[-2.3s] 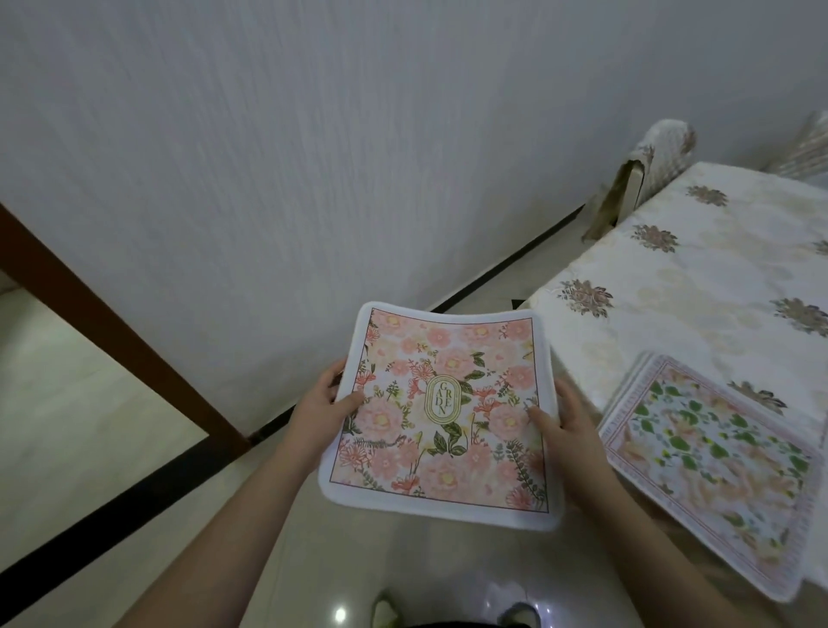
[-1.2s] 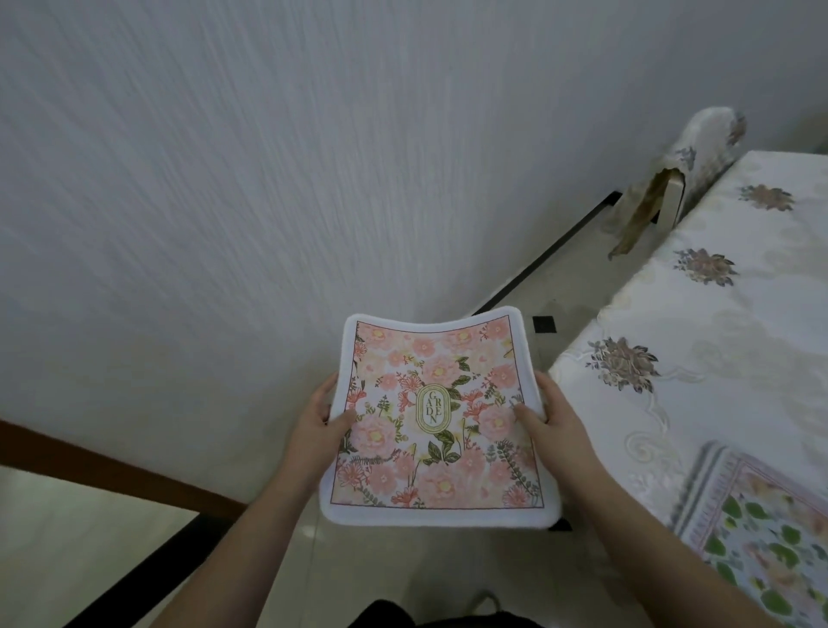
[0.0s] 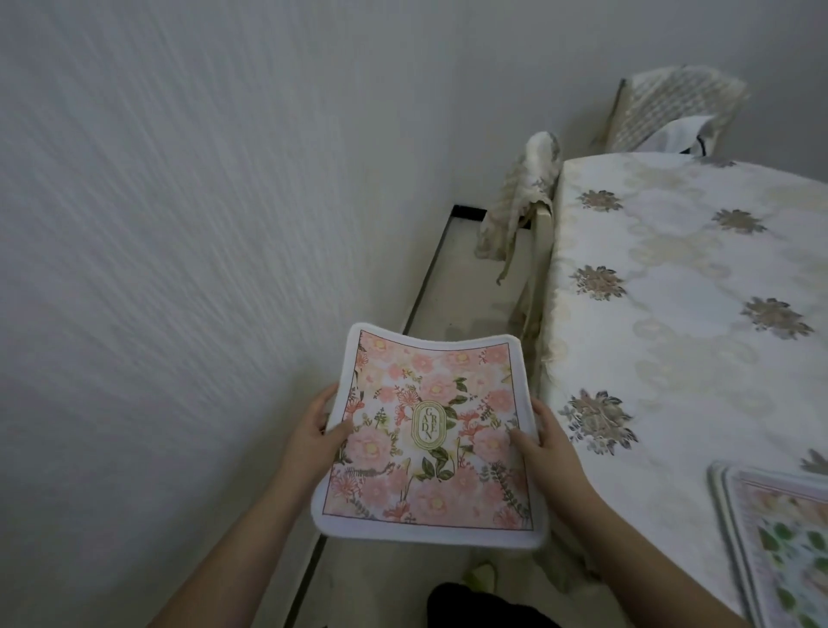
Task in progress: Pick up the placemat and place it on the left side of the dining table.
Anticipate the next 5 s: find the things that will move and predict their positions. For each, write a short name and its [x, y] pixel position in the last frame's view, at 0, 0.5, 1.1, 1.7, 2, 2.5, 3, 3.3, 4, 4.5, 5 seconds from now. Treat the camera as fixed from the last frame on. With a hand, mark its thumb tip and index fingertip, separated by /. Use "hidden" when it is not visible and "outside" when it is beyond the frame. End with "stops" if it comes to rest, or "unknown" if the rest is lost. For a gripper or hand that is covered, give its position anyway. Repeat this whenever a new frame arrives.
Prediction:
pink floral placemat: [431, 434] [502, 367] [575, 350] [596, 354] [624, 374] [649, 388] [638, 375] [626, 375] stops
left hand: [355, 419]/[344, 384] [442, 340]/[435, 312] [531, 305]/[540, 282] [578, 300]/[597, 285] [616, 310]/[633, 304] [640, 323]/[658, 320] [641, 324]/[661, 325] [627, 325]/[646, 326] [609, 320]/[629, 321] [605, 311]/[622, 308] [642, 343]/[672, 348]
right hand: [511, 426]/[515, 396] [571, 377]/[584, 362] [644, 391]/[667, 381] [642, 418]/[674, 423] [659, 447]/[689, 454] [686, 459]/[718, 469] [655, 436]/[679, 456] [643, 430]/[670, 457] [620, 436]/[656, 451] [624, 434]/[662, 462] [659, 383]/[690, 397]

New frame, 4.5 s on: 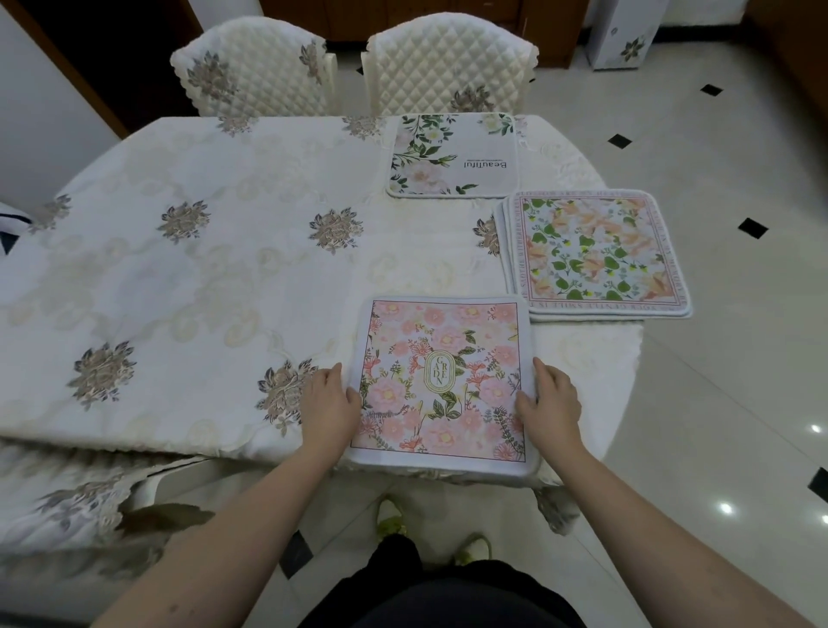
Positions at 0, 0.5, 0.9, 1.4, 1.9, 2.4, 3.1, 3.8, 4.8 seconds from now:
left hand: [348, 390]/[336, 367] [396, 354]/[398, 325] [421, 327]/[424, 303] [423, 331]/[423, 303] [413, 328]/[406, 294] [407, 320]/[395, 288] [429, 359]/[429, 330] [425, 362]/[425, 331] [395, 382]/[389, 350]
right hand: [521, 391]/[539, 359] [454, 348]/[461, 322] [429, 329]/[438, 301] [430, 331]/[439, 305] [456, 323]/[471, 294] [489, 331]/[506, 304] [438, 355]/[446, 327] [447, 360]/[452, 330] [483, 389]/[490, 360]

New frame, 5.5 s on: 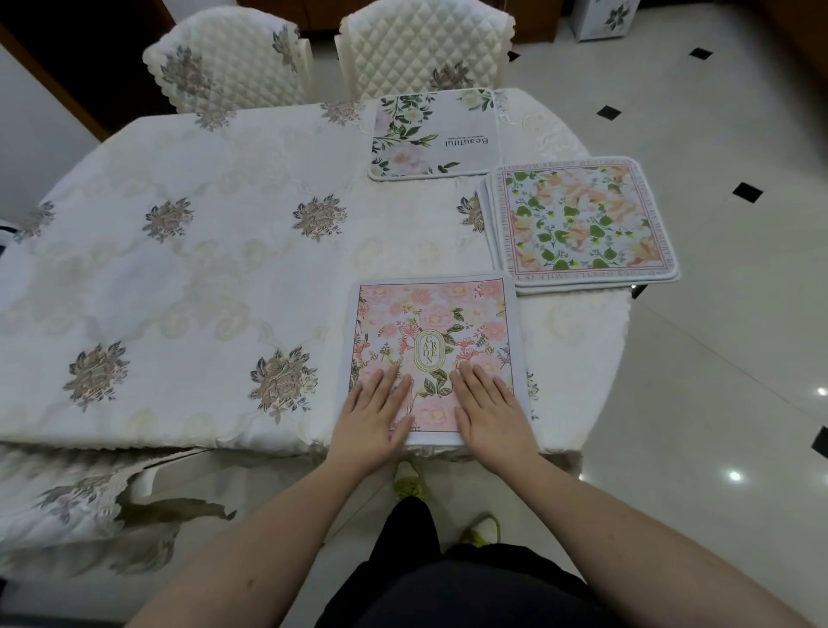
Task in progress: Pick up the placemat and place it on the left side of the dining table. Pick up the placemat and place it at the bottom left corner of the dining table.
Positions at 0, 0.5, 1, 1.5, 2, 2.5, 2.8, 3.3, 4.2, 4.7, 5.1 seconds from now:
left hand: [408, 415]/[403, 375] [374, 425]/[367, 383] [367, 427]/[368, 385] [396, 411]/[399, 384] [485, 430]/[505, 383] [618, 466]/[652, 415] [710, 490]/[730, 436] [818, 494]/outside outside outside outside
right hand: [461, 408]/[462, 378] [483, 408]/[481, 378] [484, 405]/[486, 369] [513, 435]/[525, 408] [558, 471]/[600, 432] [669, 512]/[732, 481] [772, 521]/outside outside outside outside outside

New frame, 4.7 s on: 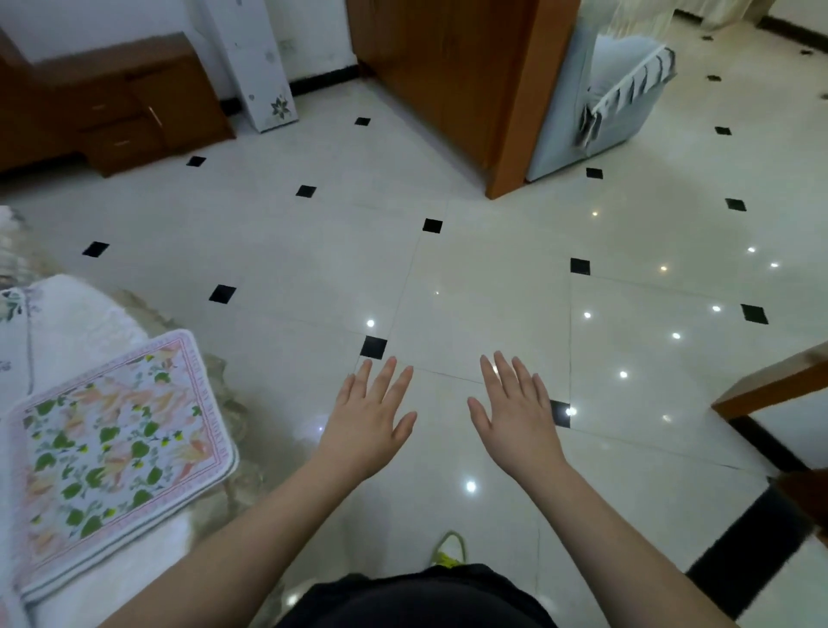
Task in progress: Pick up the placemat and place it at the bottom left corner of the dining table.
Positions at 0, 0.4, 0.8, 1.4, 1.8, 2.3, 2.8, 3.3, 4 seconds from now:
left hand: [411, 407]/[404, 359] [356, 360]/[341, 327] [266, 330]/[246, 306] [157, 338]/[139, 334] [125, 353]/[80, 357] [117, 421]/[68, 447] [131, 480]/[89, 512] [153, 475]/[103, 512] [128, 482]/[93, 533]
right hand: [475, 394]/[489, 354] [413, 336]/[418, 298] [314, 294]/[312, 259] [193, 294]/[179, 268] [137, 309]/[109, 292] [112, 367]/[70, 368] [113, 434]/[69, 443] [119, 426]/[82, 439] [115, 377]/[80, 382]

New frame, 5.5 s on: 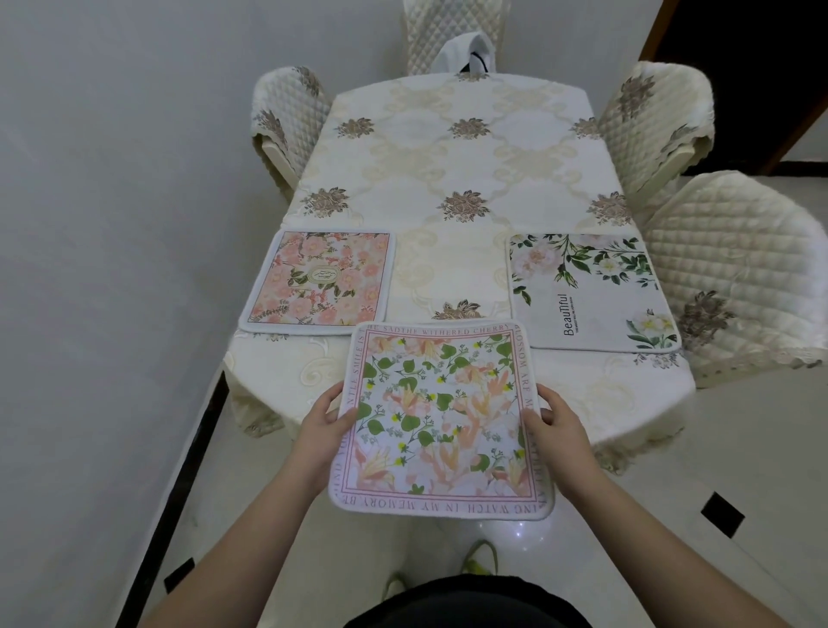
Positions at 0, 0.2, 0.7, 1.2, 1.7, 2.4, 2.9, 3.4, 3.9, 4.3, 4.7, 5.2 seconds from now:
lily and green leaf placemat with lettered border: [440, 416] [408, 430] [379, 441] [480, 463] [737, 541] outside outside outside outside outside outside outside
left hand: [361, 411]/[351, 385] [328, 424]/[322, 396] [292, 433]/[286, 399] [385, 430]/[383, 395] [621, 467]/[616, 422] outside outside outside outside outside outside outside
right hand: [524, 408]/[524, 384] [489, 418]/[492, 395] [469, 443]/[472, 418] [583, 491]/[595, 463] outside outside outside outside outside outside outside outside

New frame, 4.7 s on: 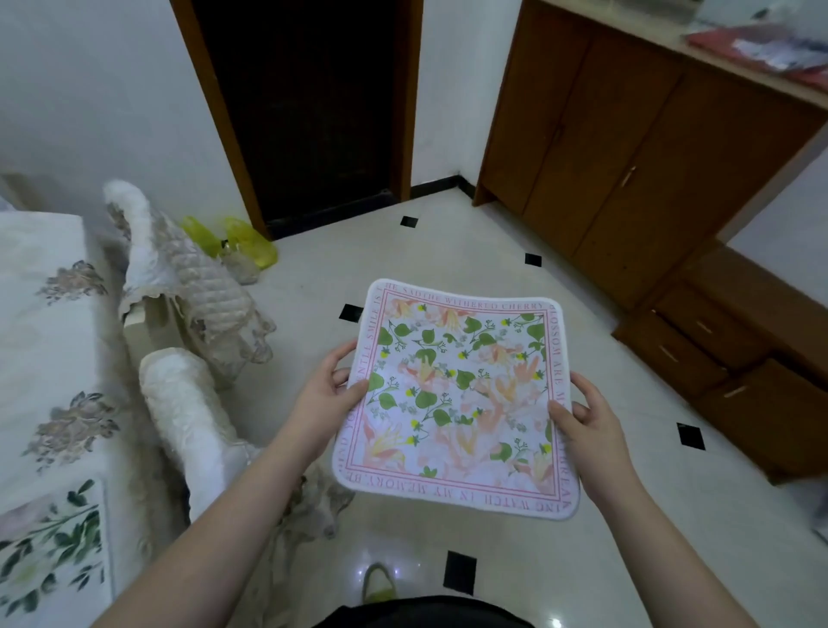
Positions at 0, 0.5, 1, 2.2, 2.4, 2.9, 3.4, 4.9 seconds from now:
lily and green leaf placemat with lettered border: [459, 395] [442, 329] [432, 262] [284, 180] [277, 164] [257, 135] [214, 132] [84, 106]
left hand: [374, 382]/[361, 344] [366, 328]/[352, 299] [367, 266]/[350, 242] [226, 198]/[208, 181] [221, 179]/[205, 162] [205, 151]/[187, 136] [164, 151]/[147, 140] [45, 121]/[21, 115]
right hand: [548, 404]/[559, 371] [515, 324]/[519, 298] [491, 255]/[491, 234] [333, 162]/[326, 143] [324, 150]/[318, 129] [297, 123]/[289, 102] [252, 117]/[243, 100] [111, 92]/[97, 81]

